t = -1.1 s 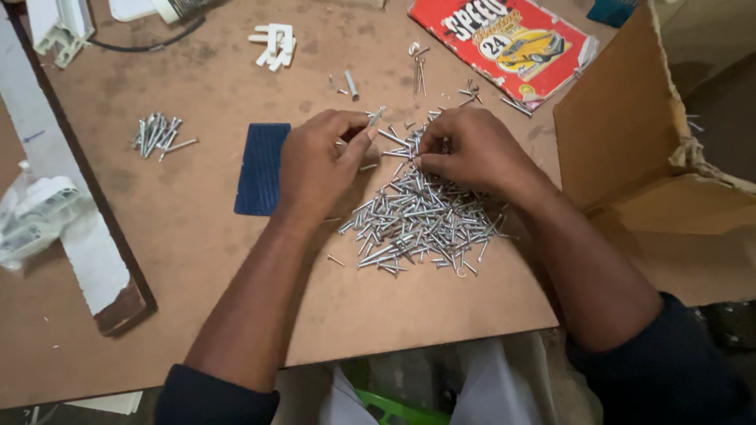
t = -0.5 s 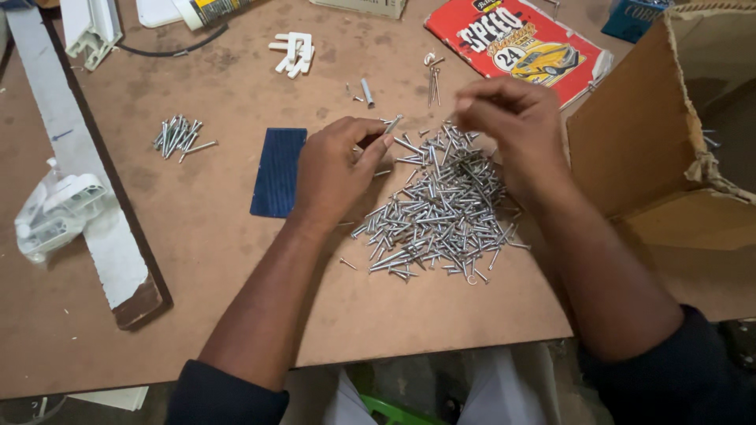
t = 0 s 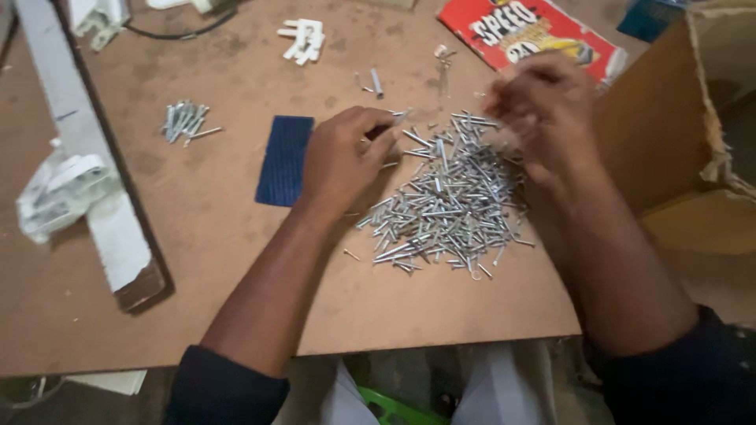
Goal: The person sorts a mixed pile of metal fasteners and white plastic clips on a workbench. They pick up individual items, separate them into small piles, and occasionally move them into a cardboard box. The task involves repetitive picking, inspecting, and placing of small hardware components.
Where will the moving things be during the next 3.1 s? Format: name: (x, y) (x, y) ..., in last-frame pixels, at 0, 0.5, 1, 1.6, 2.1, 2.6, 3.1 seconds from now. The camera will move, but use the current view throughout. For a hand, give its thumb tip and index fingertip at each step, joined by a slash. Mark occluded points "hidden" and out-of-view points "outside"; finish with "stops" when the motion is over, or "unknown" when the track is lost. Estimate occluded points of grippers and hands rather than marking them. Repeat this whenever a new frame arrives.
long silver screw: (402, 116) (400, 115) (407, 118) (403, 110) (424, 141) (427, 128) (428, 133)
long silver screw: (457, 105) (454, 99) (466, 118) (446, 126) (429, 134) (428, 119) (432, 123)
left hand: (396, 133)/(391, 119) (398, 135)/(394, 124) (402, 135)/(397, 125) (394, 125)/(394, 117) (414, 142)/(419, 143) (408, 137)/(412, 120) (411, 143)/(414, 120)
right hand: (499, 87)/(507, 84) (474, 107)/(478, 100) (470, 128)/(480, 120) (455, 162)/(454, 150) (441, 136)/(436, 123) (453, 120)/(448, 107) (449, 125)/(449, 113)

